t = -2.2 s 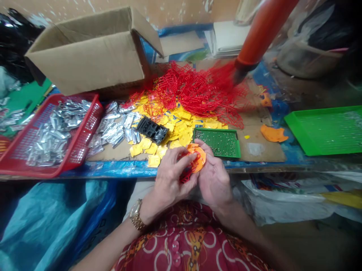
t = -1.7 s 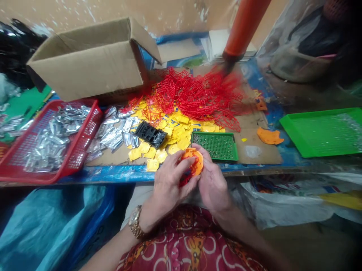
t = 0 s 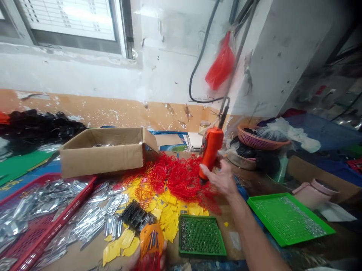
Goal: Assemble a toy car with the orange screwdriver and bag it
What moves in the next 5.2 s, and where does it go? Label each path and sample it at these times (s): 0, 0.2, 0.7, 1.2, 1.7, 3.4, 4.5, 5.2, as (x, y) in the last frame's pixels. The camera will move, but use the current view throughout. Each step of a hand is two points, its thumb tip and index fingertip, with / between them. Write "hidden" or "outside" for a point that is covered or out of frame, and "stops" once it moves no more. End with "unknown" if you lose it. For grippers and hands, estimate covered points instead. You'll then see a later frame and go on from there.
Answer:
orange toy car body with red cage: hidden (151, 258) (150, 268) (171, 270) outside outside outside outside
orange electric screwdriver: (210, 153) (220, 174) (231, 185) (235, 184) (235, 186) (226, 187) (234, 206) (221, 221)
right hand: (202, 165)/(206, 159) (204, 179)/(206, 173) (212, 198)/(211, 184) (213, 192)/(215, 186) (212, 195)/(216, 187) (204, 193)/(208, 188) (223, 200)/(231, 202) (212, 209)/(221, 211)

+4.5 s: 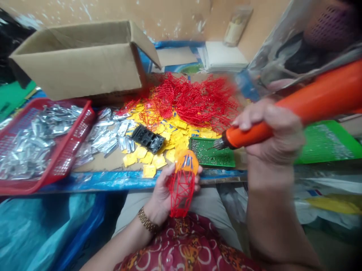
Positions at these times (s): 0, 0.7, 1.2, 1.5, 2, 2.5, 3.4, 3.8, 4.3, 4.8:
orange electric screwdriver: (305, 105) (295, 119) (290, 123) (290, 126) (292, 129) (303, 133) (316, 125) (320, 123) stops
right hand: (268, 105)/(276, 112) (255, 110)/(269, 115) (237, 118)/(256, 111) (234, 122)/(261, 102) (232, 123)/(260, 116) (233, 129)/(252, 121) unknown

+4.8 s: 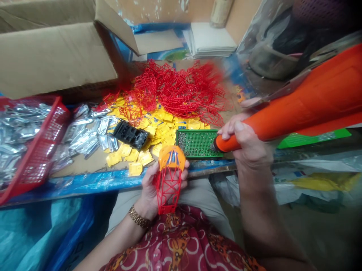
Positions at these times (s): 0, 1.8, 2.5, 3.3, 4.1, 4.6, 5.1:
orange electric screwdriver: (303, 105) hidden hidden hidden (304, 126) (320, 118) (321, 112)
left hand: (159, 164)/(179, 160) (160, 162)/(180, 158) (161, 158)/(178, 155) (162, 158)/(176, 156) (159, 158)/(176, 154) stops

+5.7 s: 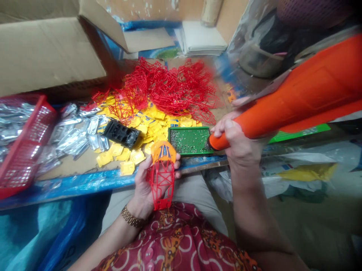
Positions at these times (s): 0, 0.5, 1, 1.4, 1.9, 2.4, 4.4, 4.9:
orange toy car body with red cage: (163, 174) (163, 174) (165, 174) (166, 176) (167, 176) (167, 176) (163, 181) (150, 176)
orange electric screwdriver: (297, 100) (298, 99) (280, 121) (244, 122) (234, 114) (237, 115) hidden (230, 67)
left hand: (154, 156)/(170, 149) (153, 155)/(171, 149) (155, 155)/(172, 151) (155, 155)/(171, 152) (155, 155)/(172, 151) (156, 155)/(172, 151) (152, 170)/(174, 159) (133, 166)/(159, 154)
right hand: (221, 121)/(236, 105) (224, 119)/(234, 113) (248, 114)/(247, 128) (187, 114)/(201, 139) (168, 117)/(195, 123) (166, 116)/(196, 114) unknown

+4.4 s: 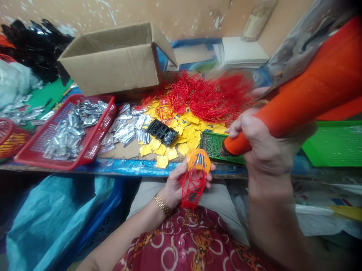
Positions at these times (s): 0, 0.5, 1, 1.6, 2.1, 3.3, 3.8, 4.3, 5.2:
orange toy car body with red cage: (195, 178) (185, 170) (166, 168) (132, 159) (113, 158) (135, 163) (132, 152) (138, 152) (150, 151)
orange electric screwdriver: hidden (283, 81) (235, 81) stops
small yellow plastic panel: hidden hidden hidden hidden (159, 150) hidden (142, 155) (150, 155) (162, 156)
left hand: (188, 165)/(205, 160) (174, 158)/(194, 153) (165, 171)/(180, 153) (126, 157)/(135, 146) (106, 157)/(117, 147) (131, 159)/(142, 149) (140, 154)/(141, 147) (145, 160)/(145, 146) (158, 156)/(157, 155)

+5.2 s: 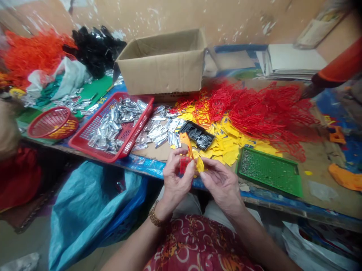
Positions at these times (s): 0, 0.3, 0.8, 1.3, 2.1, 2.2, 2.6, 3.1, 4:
orange toy car body with red cage: (187, 157) (193, 155) (204, 159) (199, 154) (199, 153) (201, 153) stops
small yellow plastic panel: (200, 165) (203, 163) (213, 164) (209, 162) (208, 162) (209, 162) stops
left hand: (194, 163)/(194, 162) (200, 164)/(204, 162) (209, 178)/(213, 164) (201, 168)/(206, 162) (203, 167)/(207, 162) (205, 169)/(207, 163) (209, 172)/(209, 165) stops
right hand: (200, 174)/(200, 161) (202, 172)/(203, 159) (212, 171)/(212, 159) (209, 170)/(211, 159) (208, 170)/(208, 160) (209, 170)/(209, 159) (212, 170)/(209, 161) (211, 170)/(208, 160) (211, 174)/(206, 161)

